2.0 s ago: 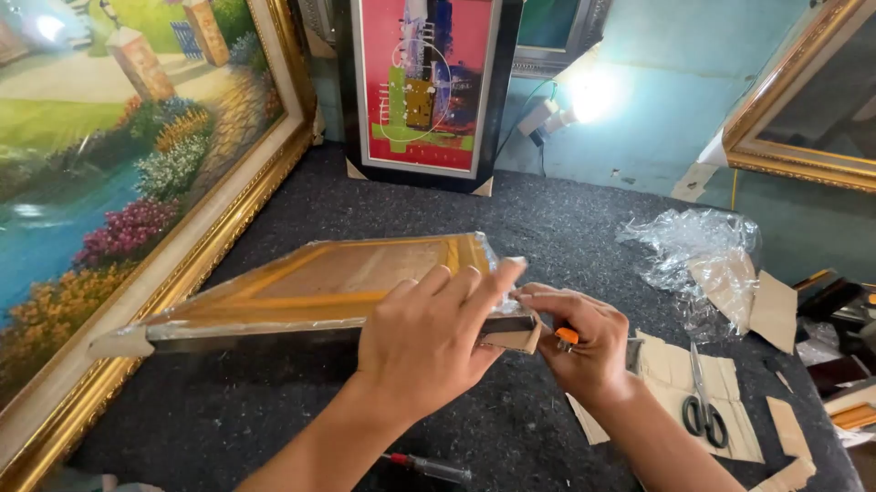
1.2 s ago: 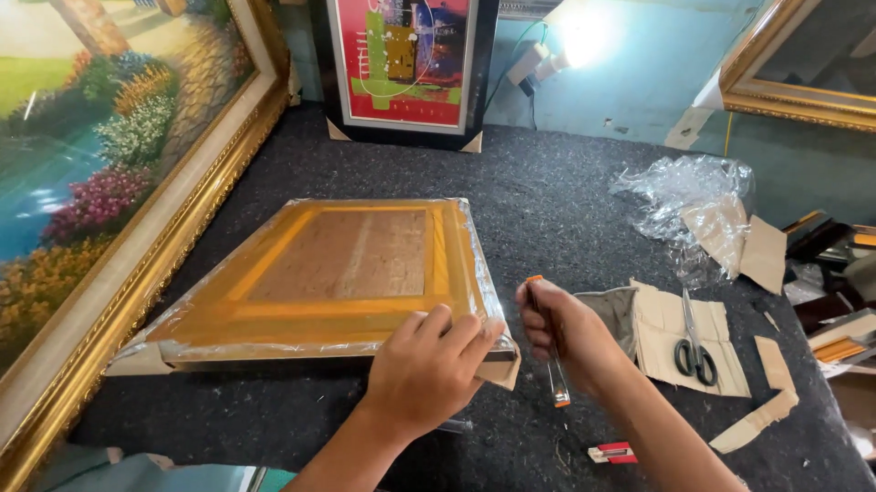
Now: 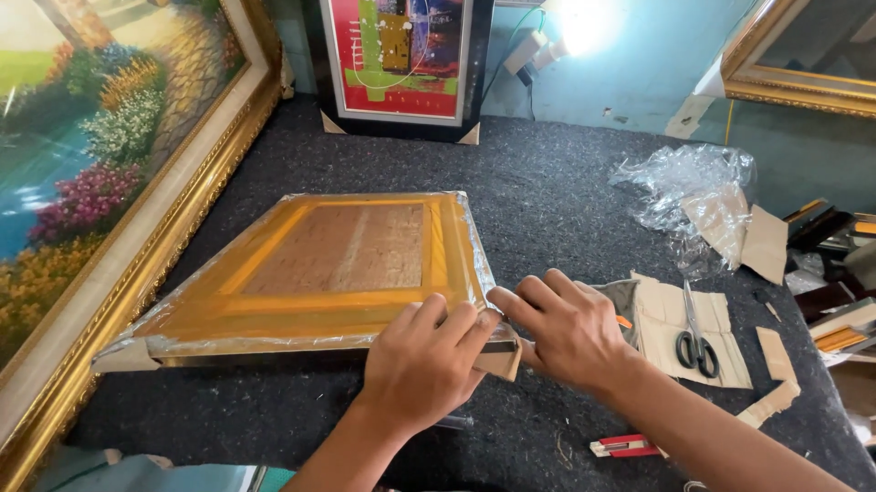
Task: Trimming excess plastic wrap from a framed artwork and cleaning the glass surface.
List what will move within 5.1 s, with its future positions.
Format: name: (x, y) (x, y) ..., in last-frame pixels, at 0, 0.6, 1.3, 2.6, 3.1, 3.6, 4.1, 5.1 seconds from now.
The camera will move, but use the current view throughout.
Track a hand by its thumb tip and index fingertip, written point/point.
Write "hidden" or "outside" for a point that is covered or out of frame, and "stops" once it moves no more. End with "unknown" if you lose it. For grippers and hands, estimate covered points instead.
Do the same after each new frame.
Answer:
black-framed abstract artwork in plastic wrap: (342, 269) (341, 268) (334, 265) (322, 233) (391, 97) (386, 104) (365, 126) (350, 208)
orange and metal stapler: (568, 316) (559, 314) hidden (559, 271) (620, 122) (583, 134) (569, 163) (550, 274)
cardboard corner protector: (502, 361) (499, 356) (494, 361) (485, 307) (574, 91) (563, 72) (545, 126) (509, 283)
left hand: (473, 335)/(487, 316) (473, 329)/(486, 311) (469, 337)/(479, 315) (488, 289)/(474, 279) (584, 81)/(539, 89) (571, 49)/(559, 53) (529, 116)/(535, 102) (486, 274)/(490, 270)
right hand: (495, 327)/(496, 295) (498, 321)/(487, 294) (489, 352)/(487, 284) (519, 287)/(507, 262) (595, 104)/(582, 100) (534, 114)/(588, 26) (518, 140)/(537, 120) (504, 316)/(510, 264)

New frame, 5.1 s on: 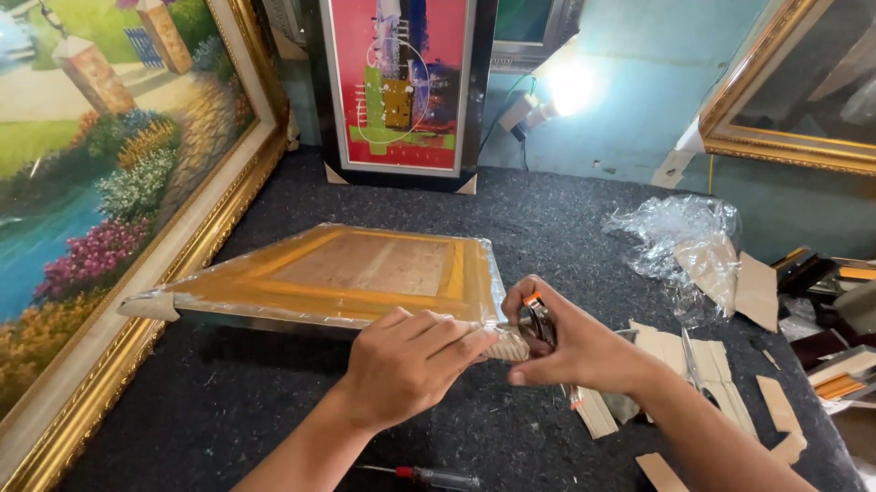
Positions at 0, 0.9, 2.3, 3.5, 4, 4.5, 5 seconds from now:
black-framed abstract artwork in plastic wrap: (356, 277) (352, 286) (355, 279) (358, 281) (400, 304) (413, 320) (411, 289)
orange and metal stapler: (547, 335) (561, 332) hidden (555, 295) (593, 376) (612, 435) (612, 435)
cardboard corner protector: (508, 346) (498, 360) (496, 346) (503, 344) (551, 385) (555, 404) (572, 345)
left hand: (486, 340)/(490, 336) (480, 350)/(478, 347) (475, 347)/(478, 304) (483, 346)/(488, 308) (515, 379)/(532, 379) (523, 416)/(551, 384) (445, 377)/(467, 333)
right hand: (504, 377)/(509, 323) (493, 364)/(485, 327) (491, 349)/(477, 319) (554, 341)/(523, 277) (581, 376)/(593, 377) (551, 364)/(530, 373) (587, 314)/(548, 336)

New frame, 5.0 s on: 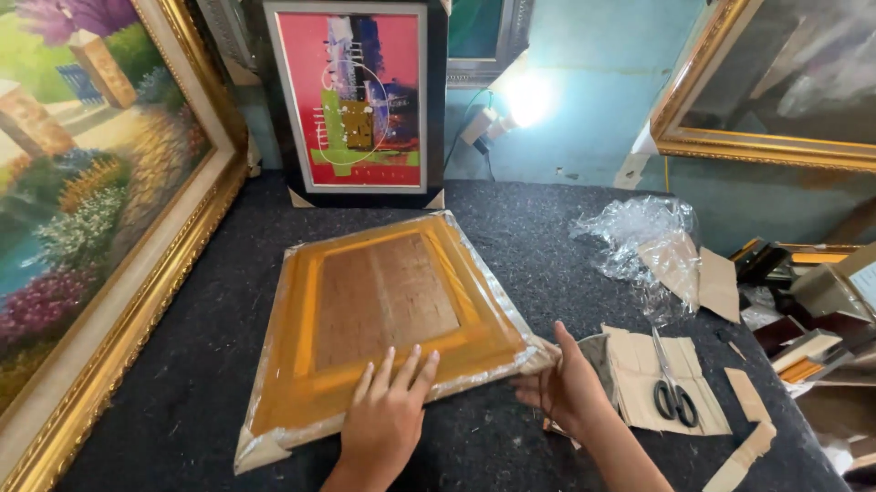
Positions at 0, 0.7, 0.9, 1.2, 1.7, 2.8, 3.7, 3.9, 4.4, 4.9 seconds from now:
black-framed abstract artwork in plastic wrap: (381, 312) (409, 256) (418, 294) (406, 316) (392, 306) (392, 306) (392, 306) (392, 306) (393, 306) (328, 175)
grey cleaning cloth: (597, 362) (577, 378) (584, 386) (592, 351) (342, 323) (290, 269) (297, 316) (456, 303) (571, 322) (586, 336)
left hand: (418, 402)/(437, 354) (292, 223)/(291, 223) (315, 267)/(311, 271) (299, 295)/(298, 301) (233, 301)/(294, 294) (232, 293)/(288, 289) (238, 301)/(287, 299) (230, 287)/(292, 287) (297, 298)/(296, 298) (243, 143)/(201, 112)
right hand: (555, 324)/(518, 349) (586, 367)/(587, 331) (602, 365)/(602, 359) (615, 335)/(627, 332) (338, 351)/(348, 309) (262, 285)/(253, 271) (256, 336)/(259, 300) (399, 289)/(422, 264) (574, 301)/(593, 286) (487, 248)/(487, 232)

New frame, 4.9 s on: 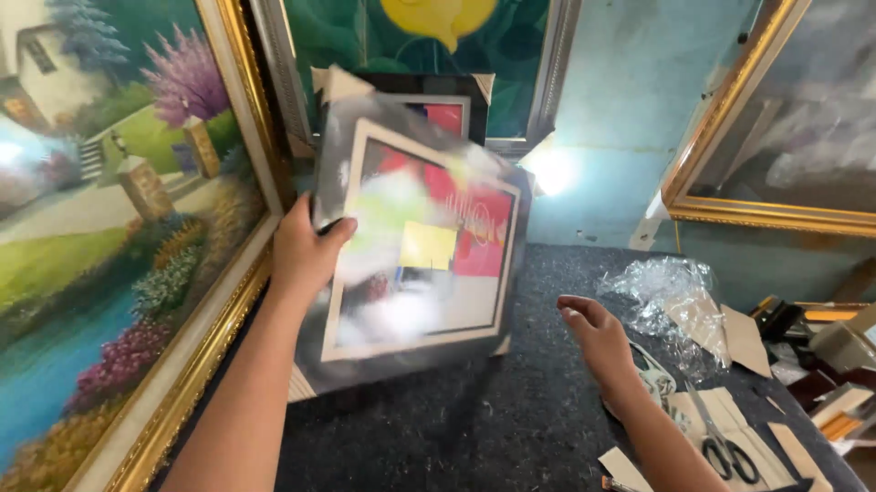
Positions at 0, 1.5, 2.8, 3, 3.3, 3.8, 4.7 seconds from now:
black-framed abstract artwork in plastic wrap: (418, 246) (443, 376) stops
left hand: (362, 220)/(322, 194) (344, 429)/(330, 398) (338, 424)/(330, 400) (338, 423)/(330, 399) (337, 423)/(329, 400) (338, 424)/(330, 399) outside
right hand: (563, 312)/(557, 297) (538, 432)/(546, 403) (548, 428)/(544, 406) (549, 427)/(544, 405) (549, 428)/(544, 406) (551, 428)/(546, 405) (700, 476)/(700, 480)

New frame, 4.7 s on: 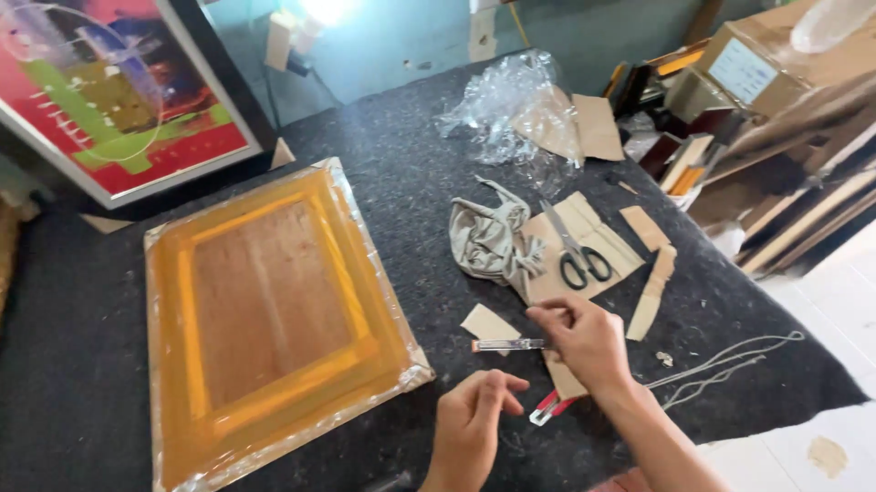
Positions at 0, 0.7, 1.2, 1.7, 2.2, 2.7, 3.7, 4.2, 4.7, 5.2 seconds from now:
small metal hanger with screw: (665, 358) (686, 353) (707, 336) (666, 327) (491, 344) (363, 396) (359, 368) (321, 377) (222, 465) outside
left hand: (495, 372)/(525, 391) (666, 350)/(668, 349) (672, 341)/(678, 344) (638, 342)/(648, 343) (486, 354)/(488, 352) (384, 382)/(386, 380) (398, 361)/(398, 361) (370, 371)/(368, 372) (279, 441)/(277, 446) outside
right hand: (531, 311)/(536, 311) (671, 360)/(665, 357) (724, 354)/(715, 341) (684, 339)/(684, 351) (531, 344)/(524, 344) (414, 380)/(398, 376) (414, 358)/(415, 358) (395, 356)/(390, 363) (316, 456)/(326, 457) outside

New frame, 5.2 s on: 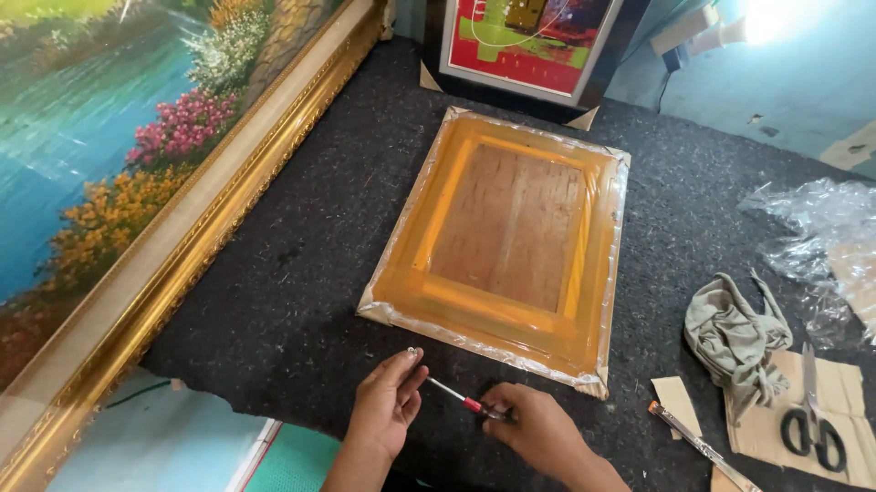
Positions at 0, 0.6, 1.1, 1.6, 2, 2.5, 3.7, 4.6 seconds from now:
screwdriver with clear handle and red collar: (475, 406) (590, 362) (626, 381) (623, 357) (615, 360) (625, 334) (683, 364) (697, 370)
small metal hanger with screw: (412, 353) (549, 337) hidden hidden hidden hidden (623, 356) (632, 360)
left hand: (411, 354)/(413, 351) (549, 334)/(547, 339) (575, 353)/(570, 354) (568, 329)/(565, 333) (580, 340)/(579, 344) (578, 330)/(575, 334) (620, 359)/(624, 355) (631, 366)/(630, 360)
right hand: (489, 429)/(484, 411) (592, 357)/(591, 366) (719, 390)/(708, 400) (686, 383)/(663, 367) (638, 366)/(617, 341) (609, 357)/(618, 340) (631, 361)/(621, 356) (642, 363)/(634, 359)

